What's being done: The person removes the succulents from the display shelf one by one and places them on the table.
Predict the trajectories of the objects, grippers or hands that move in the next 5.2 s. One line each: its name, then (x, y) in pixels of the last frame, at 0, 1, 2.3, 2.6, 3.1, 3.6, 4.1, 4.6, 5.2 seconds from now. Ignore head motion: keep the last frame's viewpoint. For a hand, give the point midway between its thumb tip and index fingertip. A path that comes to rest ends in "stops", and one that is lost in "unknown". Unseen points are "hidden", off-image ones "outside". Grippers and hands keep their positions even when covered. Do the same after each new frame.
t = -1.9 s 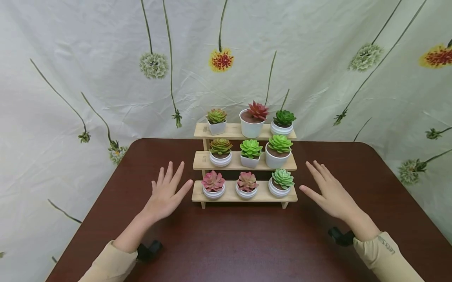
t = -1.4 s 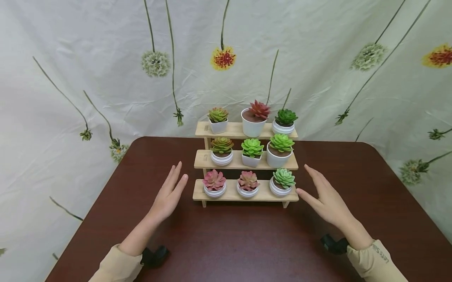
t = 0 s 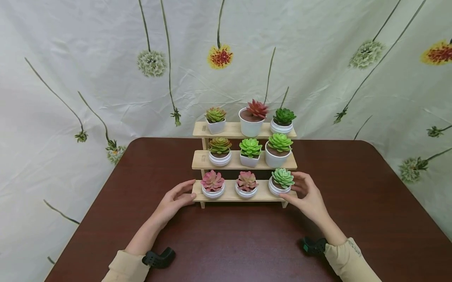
pale green succulent in round white pot: (281, 182) (286, 179) (311, 166) (309, 163) (302, 165) stops
right hand: (277, 184) (279, 184) (301, 169) (298, 167) (292, 167) (291, 169) (297, 164) (300, 156) (296, 153)

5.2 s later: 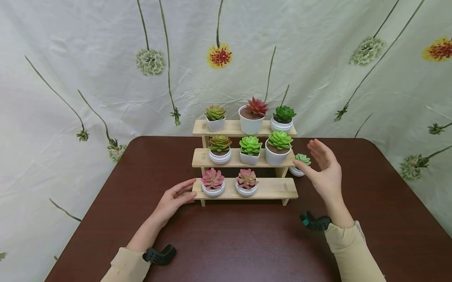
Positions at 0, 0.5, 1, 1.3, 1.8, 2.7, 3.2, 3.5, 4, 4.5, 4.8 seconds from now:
pink and tan succulent in round white pot: (247, 182) (247, 182) (247, 182) (247, 182) (247, 182) (247, 182) (247, 181) (244, 183) (237, 190) (230, 199) (224, 207)
right hand: (296, 151) (281, 158) (262, 168) (253, 174) (241, 181) (239, 183) (239, 183) (235, 185) (228, 191) (220, 201) (214, 209)

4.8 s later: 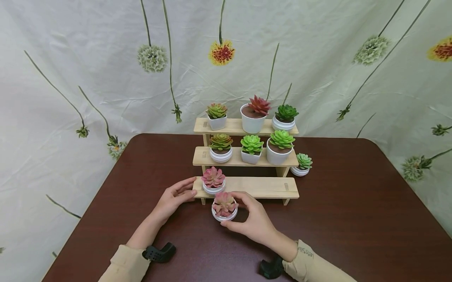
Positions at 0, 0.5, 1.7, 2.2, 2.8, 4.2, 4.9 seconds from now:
pink and tan succulent in round white pot: (225, 207) (218, 215) (205, 222) stops
pink succulent in round white pot: (214, 180) (214, 180) (214, 180) (214, 180) (214, 180) (215, 181) (234, 183)
right hand: (215, 208) (209, 215) (198, 223) (198, 217) (210, 190) (209, 184) (226, 188)

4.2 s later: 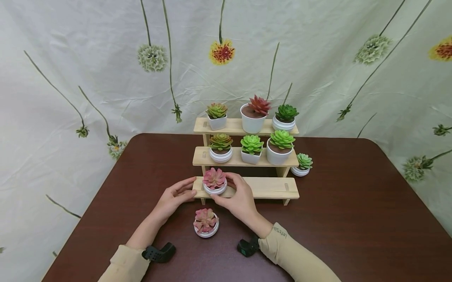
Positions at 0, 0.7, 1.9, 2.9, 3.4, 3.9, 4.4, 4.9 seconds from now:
pink succulent in round white pot: (215, 181) (233, 184) (287, 180) (308, 181) (307, 183) stops
right hand: (209, 184) (226, 188) (279, 185) (300, 184) (298, 187) (299, 188) (299, 185) (301, 174)

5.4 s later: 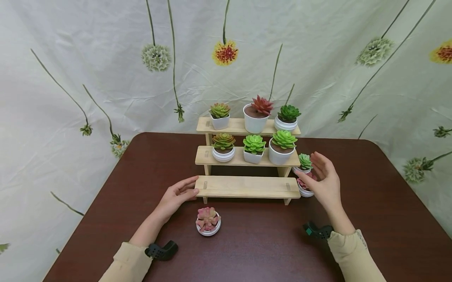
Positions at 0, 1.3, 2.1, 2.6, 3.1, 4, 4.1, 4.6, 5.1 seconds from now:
bright green succulent in tall round white pot: (282, 147) (282, 147) (305, 143) (325, 143) (331, 149) (327, 160) stops
right hand: (297, 162) (275, 147) (296, 144) (315, 145) (322, 149) (321, 161) (321, 161) (319, 163) (324, 158)

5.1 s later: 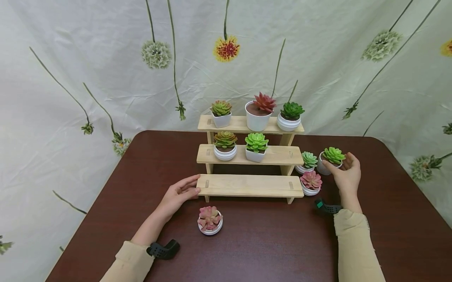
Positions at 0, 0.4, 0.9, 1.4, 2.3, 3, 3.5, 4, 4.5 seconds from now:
bright green succulent in angular white pot: (256, 147) (256, 147) (256, 147) (256, 147) (256, 147) (256, 147) (261, 148) (284, 143) (310, 146)
right hand: (328, 156) (334, 149) (325, 142) (299, 143) (258, 149) (255, 147) (260, 148) (283, 144) (308, 148)

